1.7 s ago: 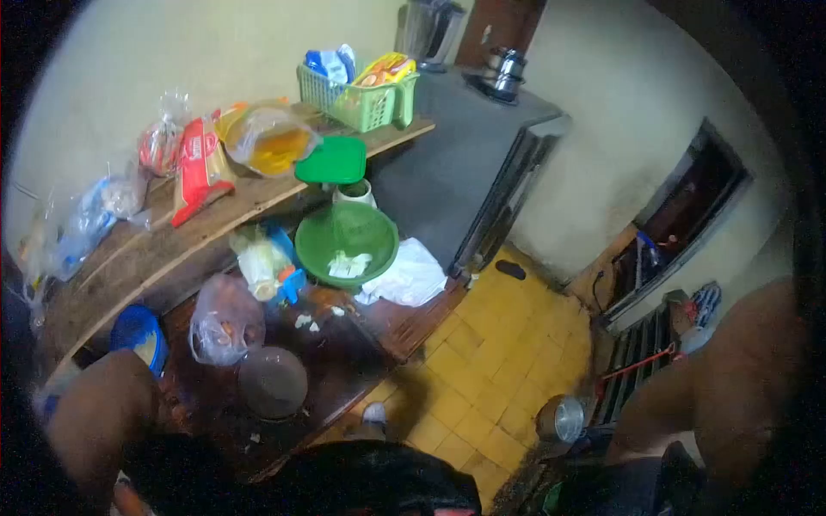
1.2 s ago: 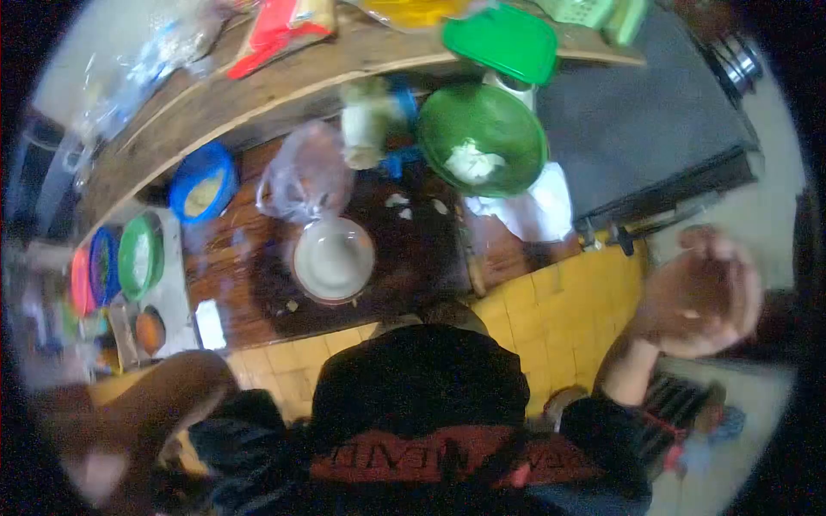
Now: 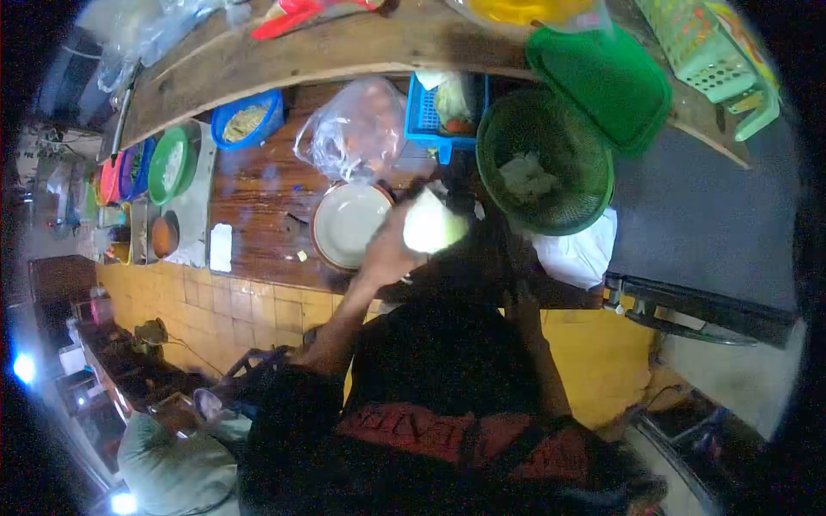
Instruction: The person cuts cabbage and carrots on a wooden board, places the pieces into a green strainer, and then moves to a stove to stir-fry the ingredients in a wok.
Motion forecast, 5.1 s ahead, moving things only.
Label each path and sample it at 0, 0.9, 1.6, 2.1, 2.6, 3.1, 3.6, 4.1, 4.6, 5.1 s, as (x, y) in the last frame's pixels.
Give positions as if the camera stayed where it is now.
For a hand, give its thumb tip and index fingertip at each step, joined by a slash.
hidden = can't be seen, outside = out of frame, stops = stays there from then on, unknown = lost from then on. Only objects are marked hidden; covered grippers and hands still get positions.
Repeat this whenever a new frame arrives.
napa cabbage head: (432, 224) (452, 253) (453, 251) (451, 252) (443, 257) (427, 263) (414, 257) (419, 275) (404, 266) (407, 212)
kitchen knife: hidden hidden (471, 256) (468, 251) (466, 246) (458, 247) hidden hidden hidden (494, 243)
leafy cabbage slice: hidden hidden hidden (478, 239) (478, 239) (478, 239) (478, 239) (471, 235) (501, 201) (530, 167)
left hand: (425, 248)/(409, 200) (427, 260)/(420, 242) (430, 258)/(422, 241) (428, 258)/(422, 244) (436, 280)/(413, 249) (428, 286)/(401, 253) (414, 284)/(398, 227) (413, 294)/(400, 267) (411, 290)/(403, 252) (400, 248)/(391, 208)
right hand: (504, 295)/(515, 274) (478, 300)/(483, 281) (485, 284)/(487, 270) (482, 285)/(478, 266) (484, 284)/(486, 262) (474, 285)/(474, 272) (512, 297)/(516, 281) (461, 260)/(476, 229) (467, 250)/(471, 234) (504, 206)/(505, 192)

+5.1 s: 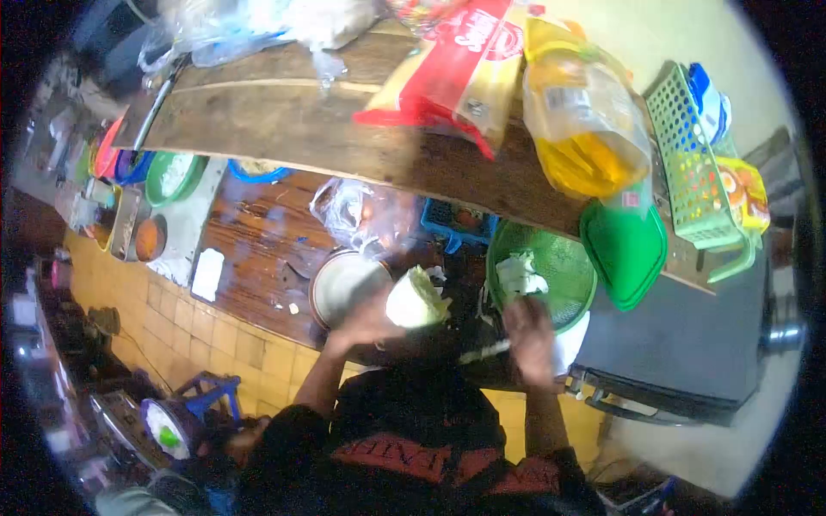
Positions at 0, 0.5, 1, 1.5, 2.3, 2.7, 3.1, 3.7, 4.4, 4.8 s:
napa cabbage head: (416, 299) (386, 325) (355, 304) (372, 293) (437, 241) (466, 217) stops
kitchen knife: (485, 351) (485, 351) (485, 351) (485, 351) hidden hidden hidden (482, 321) (438, 358) (435, 359)
orange carrot piece: (466, 218) hidden hidden hidden (487, 346) (469, 334) (453, 323) (490, 296) stops
small cabbage wedge: hidden hidden hidden hidden (500, 330) (454, 335) (416, 338) (422, 346) stops
left hand: (403, 330)/(399, 291) (379, 351)/(370, 309) (354, 332)/(343, 297) (367, 326)/(356, 279) (444, 216)/(448, 193) (459, 348)/(466, 322) (414, 332)/(409, 321) (416, 344)/(412, 335) (410, 346)/(409, 337) (407, 347)/(406, 338)
right hand: (507, 314)/(510, 301) (439, 201)/(445, 182) unknown

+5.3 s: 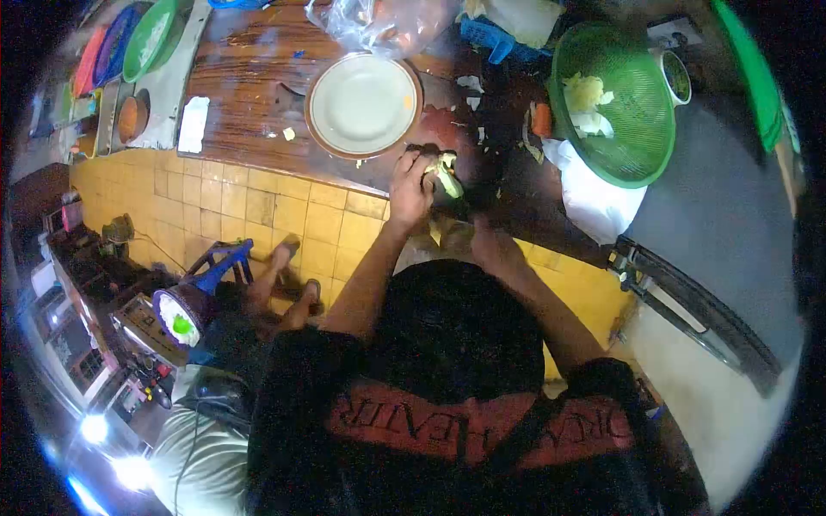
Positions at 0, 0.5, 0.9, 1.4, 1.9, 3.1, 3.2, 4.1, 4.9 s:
kitchen knife: (462, 197) (476, 188) (466, 208) (466, 204) (462, 205) (470, 197) (486, 181) (484, 167) (453, 176)
left hand: (429, 175)/(431, 160) (429, 186)/(426, 173) (435, 177)/(425, 171) (432, 177)/(428, 167) (432, 177)/(424, 173) (425, 177)/(421, 171) (435, 159)/(433, 153) (430, 156)/(428, 147) (435, 169)/(436, 164)
right hand: (475, 240)/(477, 218) (491, 237)/(497, 221) (485, 247)/(488, 233) (480, 247)/(485, 232) (482, 248)/(485, 233) (490, 230)/(491, 214) (501, 229)/(504, 212) (500, 220)/(506, 202) (468, 219)/(474, 209)

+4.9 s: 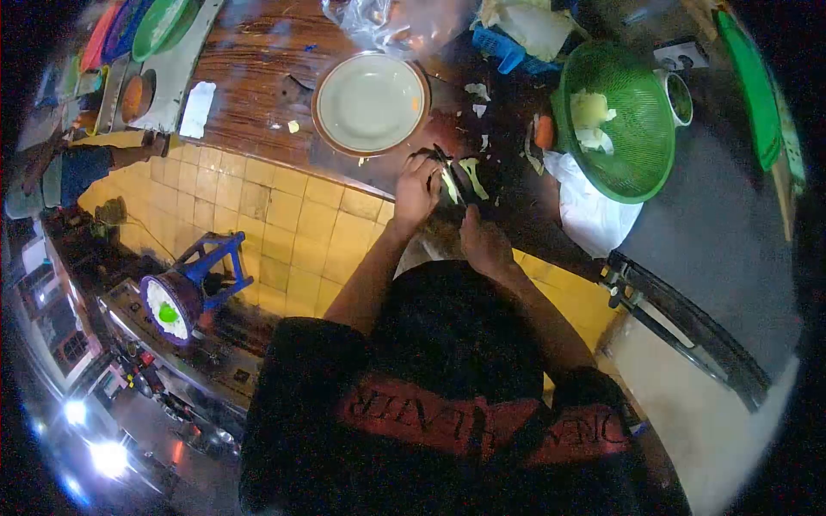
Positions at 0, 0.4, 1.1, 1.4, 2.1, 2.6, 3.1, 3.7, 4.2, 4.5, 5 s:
kitchen knife: (454, 181) (456, 190) (479, 158) (504, 182) (491, 187) (488, 195) (480, 189) (487, 160) (508, 157) (558, 188) (635, 237)
small cabbage wedge: (449, 183) (449, 185) (469, 176) (473, 179) (486, 187) (483, 188) (482, 188) (485, 165) (484, 177) (489, 156) (606, 113)
left hand: (437, 172)/(438, 168) (436, 169)/(436, 167) (471, 192)/(453, 156) (448, 187)/(454, 168) (474, 175)/(474, 164) (470, 174)/(471, 172) (468, 172)/(468, 169) (470, 150)/(470, 145) (469, 153)/(473, 151) (488, 173)/(486, 148) (613, 105)/(609, 74)
right hand: (466, 224)/(472, 215) (470, 235)/(478, 222) (483, 221)/(488, 204) (505, 236)/(506, 222) (492, 242)/(498, 226) (494, 236)/(501, 218) (495, 226)/(498, 212) (495, 211)/(498, 202) (514, 213)/(519, 203) (551, 237)/(555, 222) (607, 261)/(605, 262)

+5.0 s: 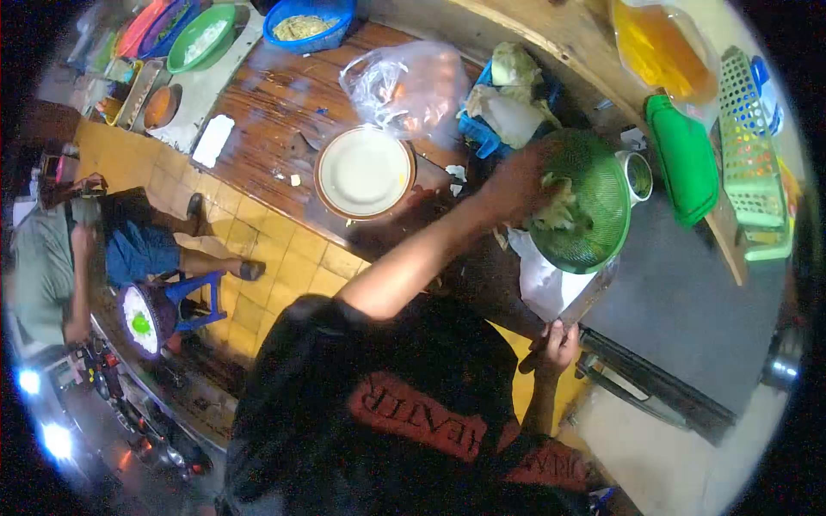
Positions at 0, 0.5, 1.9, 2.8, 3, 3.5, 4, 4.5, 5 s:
kitchen knife: (583, 302) (563, 317) (453, 243) (449, 245) (448, 248) (442, 245) (439, 236) (443, 242) (461, 236)
left hand: (558, 189)/(559, 163) (517, 212)/(520, 193) (441, 256)/(427, 248) (429, 253)/(426, 245) (421, 254)/(426, 245) (417, 258)/(428, 246) (438, 254)/(430, 249) (439, 258)/(427, 243) (428, 251)/(429, 231)
right hand: (557, 323)/(555, 325) (533, 344)/(531, 347) (450, 292)/(459, 275) (446, 299)/(455, 281) (446, 302)/(456, 282) (436, 297)/(444, 287) (437, 286)/(446, 267) (443, 294)/(446, 280) (456, 279)/(468, 261)

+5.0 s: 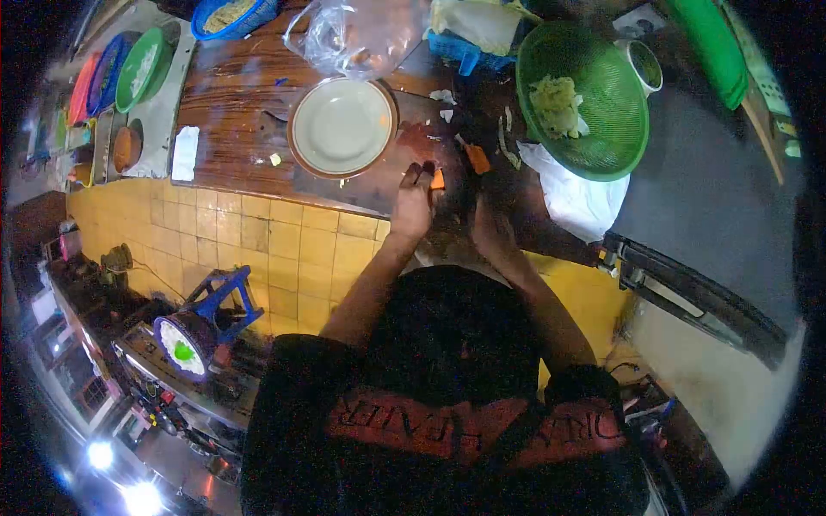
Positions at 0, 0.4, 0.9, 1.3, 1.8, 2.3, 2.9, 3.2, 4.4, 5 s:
kitchen knife: (467, 164) (452, 182) (452, 186) (456, 190) (452, 190) (447, 186) stops
left hand: (434, 190)/(429, 168) (437, 189)/(440, 181) (436, 186)/(439, 179) (437, 189)/(440, 183) (435, 191)/(439, 183) (433, 191)/(437, 179) (437, 190)/(440, 181) (434, 194)/(437, 182) stops
right hand: (473, 213)/(481, 190) (462, 225)/(468, 207) (460, 230)/(464, 212) (458, 230)/(461, 214) (459, 230)/(462, 209) (458, 223)/(463, 206) (462, 232)/(461, 215) (463, 232)/(462, 214) (455, 225)/(458, 208) (457, 227)/(458, 208)

